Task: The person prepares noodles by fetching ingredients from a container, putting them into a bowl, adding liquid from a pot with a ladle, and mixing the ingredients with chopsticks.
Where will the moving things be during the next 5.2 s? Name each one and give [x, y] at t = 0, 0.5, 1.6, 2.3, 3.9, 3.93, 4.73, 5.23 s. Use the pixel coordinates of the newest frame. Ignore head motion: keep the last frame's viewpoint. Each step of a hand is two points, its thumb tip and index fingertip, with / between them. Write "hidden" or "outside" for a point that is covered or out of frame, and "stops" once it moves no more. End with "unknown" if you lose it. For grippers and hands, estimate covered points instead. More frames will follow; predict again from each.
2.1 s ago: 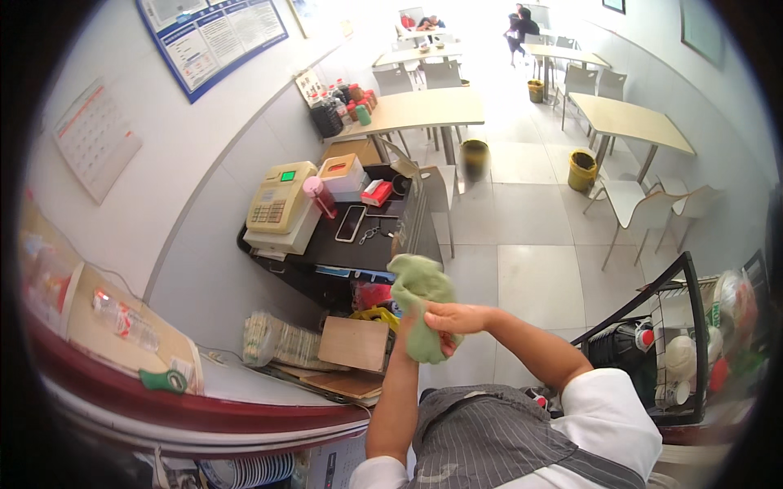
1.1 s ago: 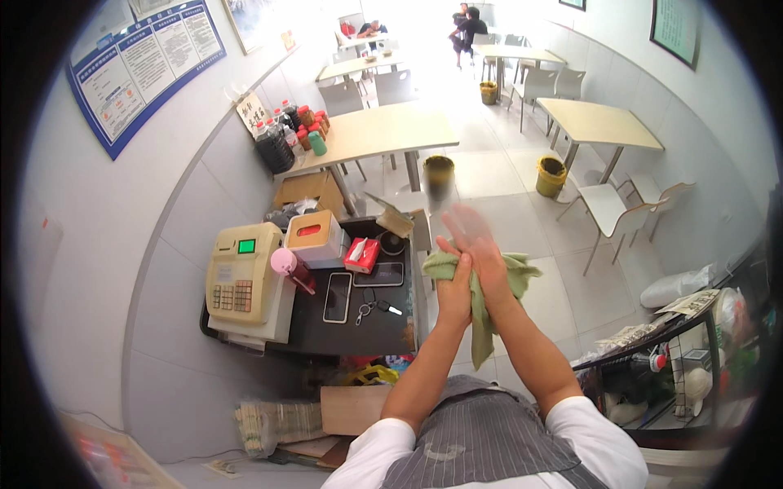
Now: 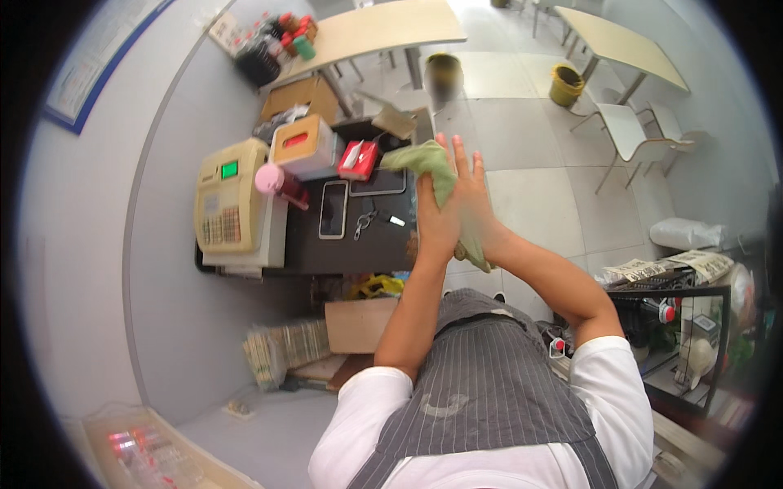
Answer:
green cloth: [438, 181] [394, 223] [400, 237] [377, 222] [376, 234] stops
smartphone: [378, 183] [378, 183] [378, 183] [378, 183] [451, 119] [461, 110] [512, 101] [498, 159]
left hand: [452, 184]/[444, 164] [372, 199]/[379, 190] [411, 213]/[382, 190] [391, 250]/[371, 217] [439, 176]/[432, 178] [446, 161]/[440, 163] [496, 103]/[497, 103] [497, 186]/[486, 177]
right hand: [430, 194]/[429, 151] [404, 223]/[389, 210] [395, 199]/[390, 203] [365, 214]/[361, 232] [478, 135]/[450, 119] [485, 127]/[457, 113] [531, 114]/[514, 106] [527, 165]/[495, 143]

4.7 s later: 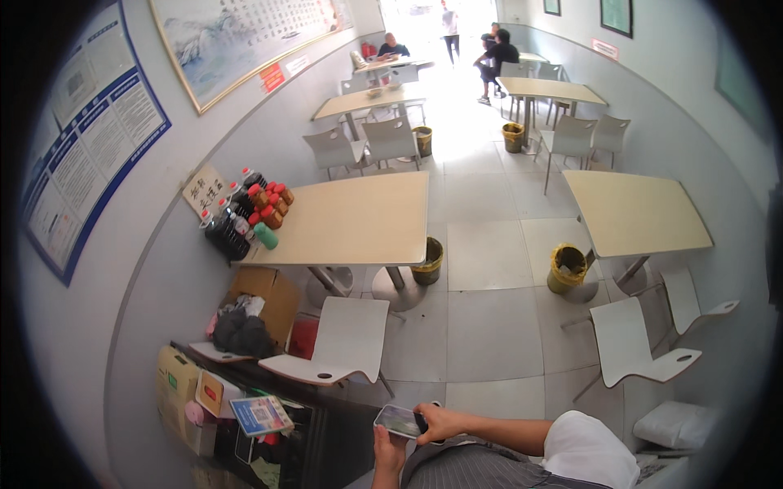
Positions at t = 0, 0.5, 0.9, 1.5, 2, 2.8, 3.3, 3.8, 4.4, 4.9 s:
smartphone: [401, 422] outside outside [276, 436] hidden hidden hidden hidden hidden hidden
left hand: [378, 426]/[389, 415] outside outside outside outside unknown
right hand: [418, 440]/[416, 413] outside/[358, 471] outside/[260, 476] [291, 438]/[278, 416] outside/[259, 486] unknown

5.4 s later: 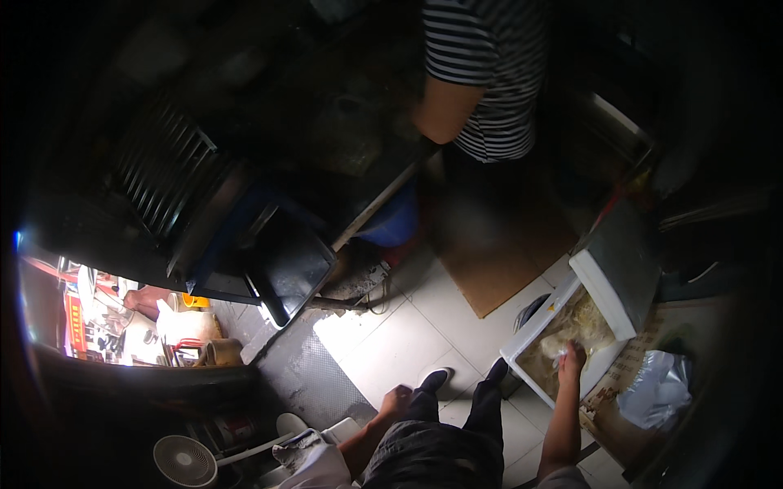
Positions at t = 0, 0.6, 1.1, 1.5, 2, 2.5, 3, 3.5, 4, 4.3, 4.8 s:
small clear plastic bag: [560, 351] outside outside hidden hidden hidden hidden hidden hidden hidden hidden
portion of noodles: [558, 351] outside outside hidden hidden [743, 389] hidden hidden hidden hidden hidden
left hand: [414, 398]/[413, 396] outside outside unknown
right hand: [571, 338]/[571, 342] outside unknown

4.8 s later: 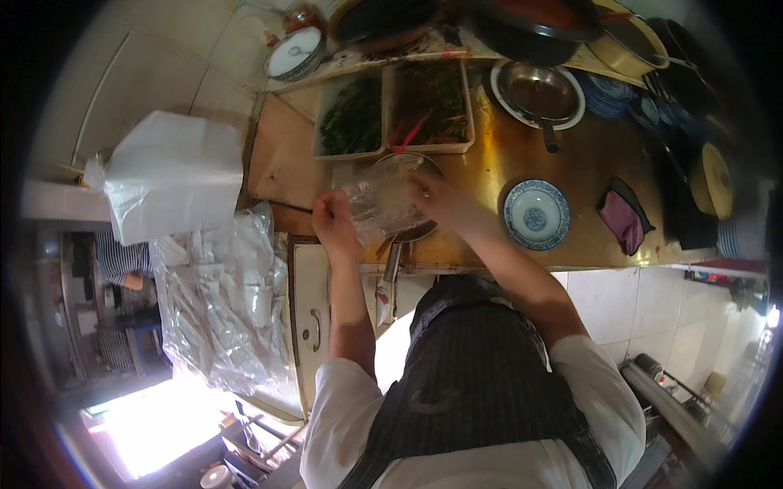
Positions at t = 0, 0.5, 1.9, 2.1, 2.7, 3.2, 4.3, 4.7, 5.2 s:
small clear plastic bag: [382, 202] [492, 238] [544, 194] [536, 202] [513, 206] [488, 200] stops
portion of noodles: [401, 195] [401, 195] [401, 195] [401, 195] [401, 195] [401, 195] [384, 205] [373, 205] [373, 188]
blue and white patterned plate: [536, 214] [536, 214] [549, 188] [551, 200] [514, 208] [488, 199] stops
metal mixing bowl with handle: [405, 196] [405, 196] [405, 196] [405, 196] [405, 196] [404, 197] [390, 208] [379, 209] [380, 186]
pair of wooden chopsticks: [400, 221] [400, 221] [400, 221] [400, 221] [400, 221] [404, 216] [393, 226] [384, 226] [384, 207]
ladle with orange handle: [614, 17] [614, 17] [614, 17] [614, 17] [614, 17] [575, 8] outside outside hidden
left hand: [344, 196]/[343, 197] [469, 212]/[480, 201] [517, 201]/[509, 181] [502, 190]/[496, 186] [488, 205]/[492, 204] [400, 259]/[393, 253] [405, 269]/[401, 261] [398, 280]/[390, 269] [400, 254]/[388, 229]
right hand: [413, 196]/[416, 186] [511, 206]/[504, 214] [565, 200]/[570, 187] [544, 203]/[537, 190] [519, 212]/[512, 206] outside outside outside outside

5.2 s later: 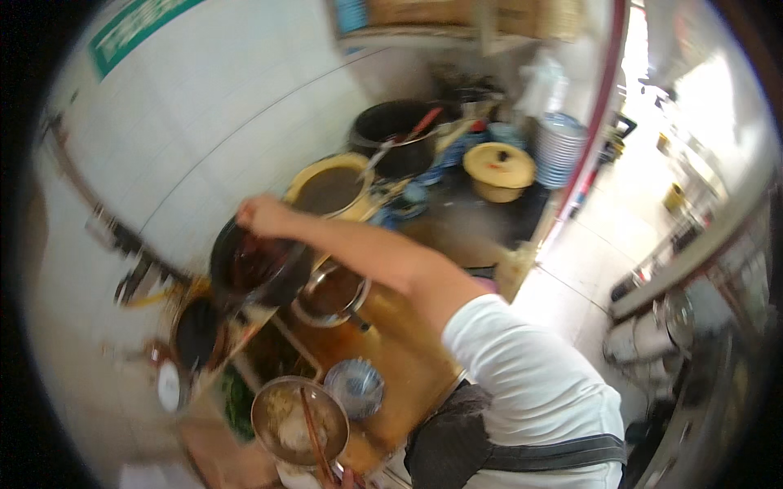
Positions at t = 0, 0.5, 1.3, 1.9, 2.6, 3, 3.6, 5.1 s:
portion of noodles: [295, 427] [302, 394] [305, 394] [304, 384] [307, 367] [310, 364] [310, 348] [304, 349]
metal mixing bowl with handle: [300, 422] [307, 396] [309, 397] [306, 388] [311, 371] [315, 366] [313, 352] [306, 348]
pair of wooden chopsticks: [314, 434] [319, 404] [324, 411] [321, 402] [323, 390] [326, 388] [321, 375] [313, 374]
ladle with orange handle: hidden hidden [284, 216] [269, 219] [280, 229] [283, 230] [274, 223] [315, 310]
left hand: [351, 458]/[329, 446] [348, 436]/[327, 420] [356, 449]/[340, 436] [354, 440]/[334, 428] [356, 431]/[338, 417] [356, 428]/[338, 411] [349, 418]/[345, 417] [335, 412]/[329, 407]
right hand: [254, 220]/[253, 215] [254, 225]/[256, 225] [276, 219]/[281, 218] [271, 218]/[272, 216] [282, 219]/[283, 219] [285, 206]/[286, 209] [289, 173]/[287, 183] [365, 314]/[357, 309]

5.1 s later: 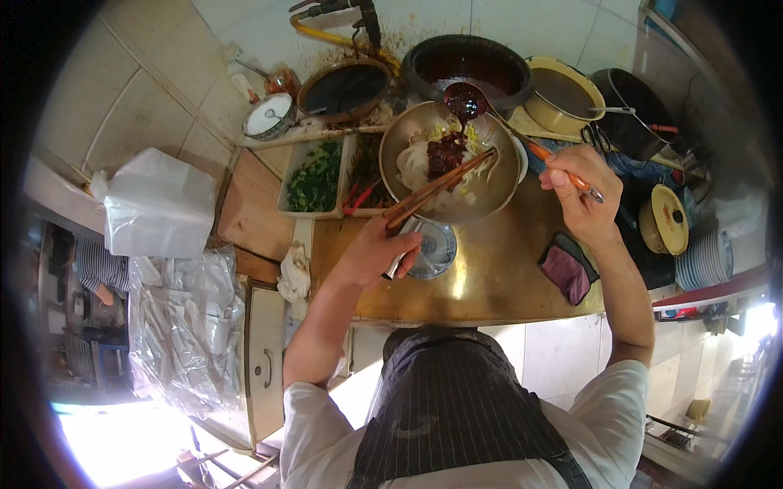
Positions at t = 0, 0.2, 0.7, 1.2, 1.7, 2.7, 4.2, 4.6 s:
portion of noodles: [438, 165] [440, 160] [446, 159] [364, 244] [335, 267] [335, 267] hidden hidden
metal mixing bowl with handle: [449, 163] [450, 161] [457, 161] [375, 246] [324, 286] stops
pair of wooden chopsticks: [440, 186] [444, 184] [451, 182] [377, 270] [334, 297] hidden hidden hidden
ladle with orange handle: [514, 132] [529, 106] [520, 47] [515, 76] hidden hidden hidden hidden
large translucent plastic bag: [186, 318] [186, 318] [186, 318] [186, 318] [186, 318] [184, 323] [175, 335] [170, 341]
left hand: [420, 235]/[415, 228] [420, 239]/[418, 223] [431, 238]/[425, 225] [385, 317]/[373, 295] [337, 338]/[332, 327] [142, 329]/[143, 320] [127, 326]/[116, 326] [128, 341]/[121, 333]
right hand: [558, 170]/[552, 162] [592, 113]/[580, 109] [593, 52]/[584, 53] [542, 61]/[532, 66] [423, 252]/[419, 236] [269, 328]/[264, 323] [142, 306]/[142, 295] [144, 297]/[140, 290]

